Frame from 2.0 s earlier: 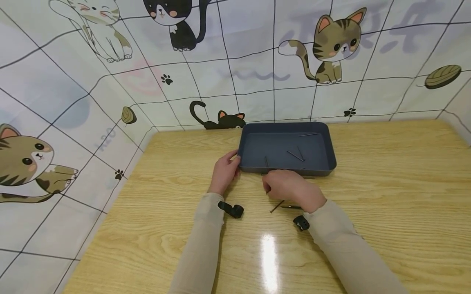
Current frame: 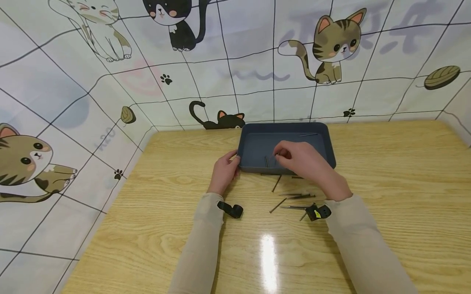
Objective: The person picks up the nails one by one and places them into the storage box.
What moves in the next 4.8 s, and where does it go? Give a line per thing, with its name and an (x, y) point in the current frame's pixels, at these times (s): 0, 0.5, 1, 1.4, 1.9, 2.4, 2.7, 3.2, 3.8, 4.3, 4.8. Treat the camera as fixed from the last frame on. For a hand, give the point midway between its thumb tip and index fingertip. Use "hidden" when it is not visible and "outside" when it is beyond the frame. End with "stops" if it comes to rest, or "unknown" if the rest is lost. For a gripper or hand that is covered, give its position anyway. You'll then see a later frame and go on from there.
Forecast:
dark metal nail: (271, 158) (282, 148) (290, 148) (292, 148) (292, 149) stops
right hand: (279, 158) (290, 149) (296, 150) (297, 152) (295, 156) (295, 159) (295, 159) (300, 152) (290, 151) (275, 160) (266, 173)

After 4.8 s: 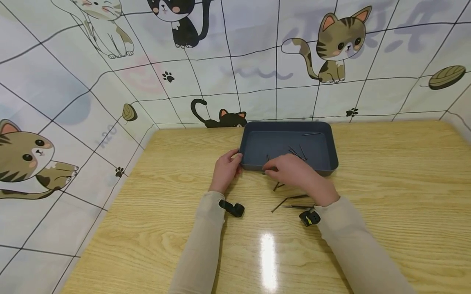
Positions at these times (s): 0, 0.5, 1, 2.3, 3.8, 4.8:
right hand: (267, 172) (266, 180) (266, 183) (267, 184) (266, 192) (265, 185)

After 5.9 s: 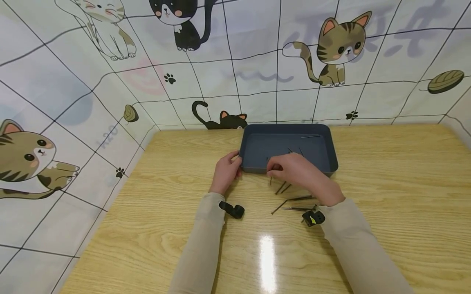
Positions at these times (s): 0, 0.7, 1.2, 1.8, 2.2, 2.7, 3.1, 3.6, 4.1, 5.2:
dark metal nail: (271, 179) (269, 164) (280, 150) (289, 149) (287, 154) (288, 154) (288, 153) (288, 153) (287, 153) hidden
right hand: (271, 175) (274, 165) (291, 152) (294, 155) (291, 160) (291, 163) (291, 163) (293, 162) stops

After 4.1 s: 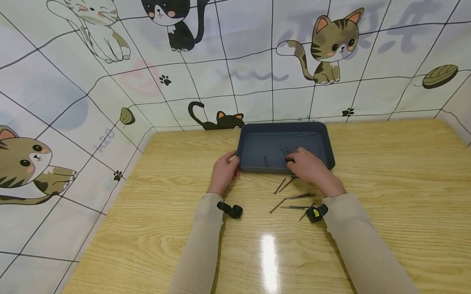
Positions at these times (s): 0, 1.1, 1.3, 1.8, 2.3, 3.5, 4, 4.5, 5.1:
dark metal nail: (280, 186) (280, 186) (280, 186) (280, 186) (280, 186) (277, 189) (273, 192) (272, 194) (269, 195)
right hand: (290, 161) (289, 157) (289, 157) (285, 161) (281, 175) (279, 186) (277, 188) (275, 191) (274, 195)

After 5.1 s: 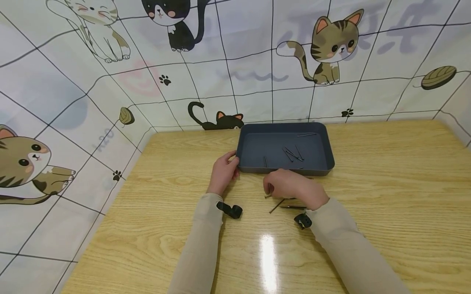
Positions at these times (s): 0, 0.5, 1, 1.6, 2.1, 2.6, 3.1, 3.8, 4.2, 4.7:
dark metal nail: (269, 195) hidden hidden hidden hidden (275, 184) (275, 174) (270, 156) (264, 151) (268, 143)
right hand: (274, 196) (274, 196) (273, 190) (273, 184) (273, 181) (277, 175) (278, 167) (279, 156) (272, 149) (276, 144)

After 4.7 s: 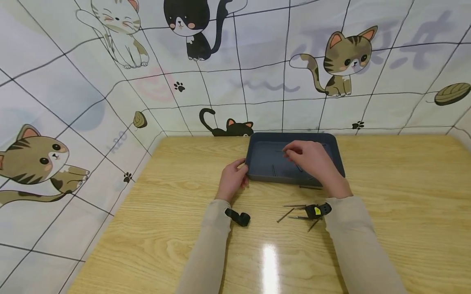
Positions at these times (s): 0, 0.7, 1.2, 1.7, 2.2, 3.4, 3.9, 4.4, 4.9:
dark metal nail: (279, 151) (278, 157) (278, 161) (275, 163) (275, 164) (278, 167) stops
right hand: (287, 153) (286, 158) (285, 164) (284, 168) (283, 169) (285, 163) (281, 160) (291, 162) (291, 180)

